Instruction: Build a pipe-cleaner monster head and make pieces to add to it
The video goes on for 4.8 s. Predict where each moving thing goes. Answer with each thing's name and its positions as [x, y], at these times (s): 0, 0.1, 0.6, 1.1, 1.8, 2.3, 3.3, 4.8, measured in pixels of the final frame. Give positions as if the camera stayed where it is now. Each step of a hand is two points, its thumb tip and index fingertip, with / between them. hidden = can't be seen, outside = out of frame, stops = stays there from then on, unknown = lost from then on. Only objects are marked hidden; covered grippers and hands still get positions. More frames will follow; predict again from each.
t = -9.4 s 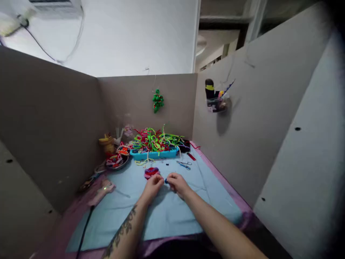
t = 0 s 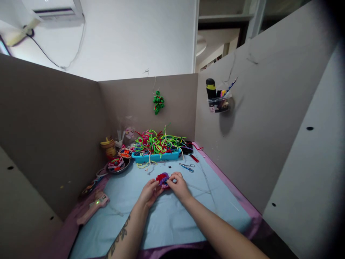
red and purple pipe-cleaner monster head: [163, 181] [163, 180] [164, 180] [163, 180] [147, 175] [149, 175] [161, 183] [161, 183]
small blue pipe-cleaner eye: [167, 181] [166, 181] [167, 180] [165, 180] [148, 174] [150, 173] [162, 183] [163, 184]
left hand: [160, 182]/[156, 181] [160, 182]/[156, 181] [161, 181]/[159, 180] [159, 179]/[156, 178] [144, 176]/[142, 174] [144, 176]/[144, 174] [156, 180]/[154, 177] [158, 180]/[155, 177]
right hand: [169, 181]/[169, 182] [169, 181]/[170, 182] [168, 180]/[171, 174] [173, 176]/[173, 171] [177, 187]/[175, 190] [174, 175]/[177, 179] [169, 184]/[169, 185] [171, 186]/[164, 184]

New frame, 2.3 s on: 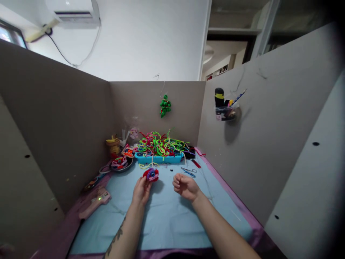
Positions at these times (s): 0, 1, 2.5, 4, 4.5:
red and purple pipe-cleaner monster head: [151, 175] [164, 183] [164, 184] [164, 182] [165, 181]
small blue pipe-cleaner eye: [153, 173] [165, 184] [166, 185] [159, 183] [161, 181]
left hand: [147, 176]/[146, 174] [159, 180]/[156, 178] [161, 181]/[157, 177] [157, 178]/[158, 174] [161, 183]/[156, 172]
right hand: [177, 177]/[180, 181] [172, 186]/[172, 187] [173, 188]/[166, 185] [170, 188]/[171, 175] [171, 186]/[172, 175]

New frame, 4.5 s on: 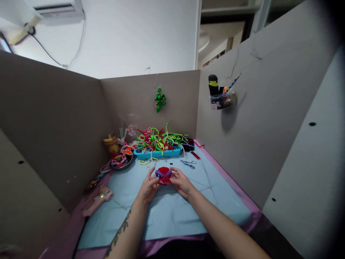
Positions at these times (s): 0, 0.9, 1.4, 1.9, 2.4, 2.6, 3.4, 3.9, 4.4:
small blue pipe-cleaner eye: [160, 176] [159, 177] [158, 179] [156, 176] [155, 173] stops
left hand: [160, 178]/[155, 167] [160, 176]/[155, 168] [156, 183]/[151, 168] [158, 176]/[150, 166] unknown
right hand: [170, 180]/[171, 169] [170, 181]/[171, 169] [171, 179]/[169, 168] [167, 178]/[167, 169] [164, 168]/[165, 166] [167, 169]/[167, 167] [170, 180]/[165, 169] [161, 191]/[160, 187] [159, 186]/[158, 185]

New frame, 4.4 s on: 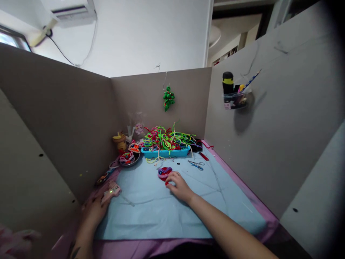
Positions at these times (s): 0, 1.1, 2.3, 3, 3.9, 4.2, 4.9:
pink hot glue gun: [111, 193] [146, 179] [161, 187] [163, 187] [163, 187] [163, 188] [115, 193]
small red pipe-cleaner piece: [167, 183] [179, 173] [176, 177] [176, 176] [175, 176] [179, 173] [166, 173]
left hand: [107, 197]/[104, 194] [145, 185]/[153, 181] [157, 192]/[164, 199] [162, 192]/[165, 201] unknown
right hand: [166, 185]/[166, 184] [179, 172]/[179, 173] [175, 179]/[175, 176] [176, 177]/[177, 174] [176, 177]/[176, 175] [179, 175]/[178, 173] [167, 174]/[163, 173]

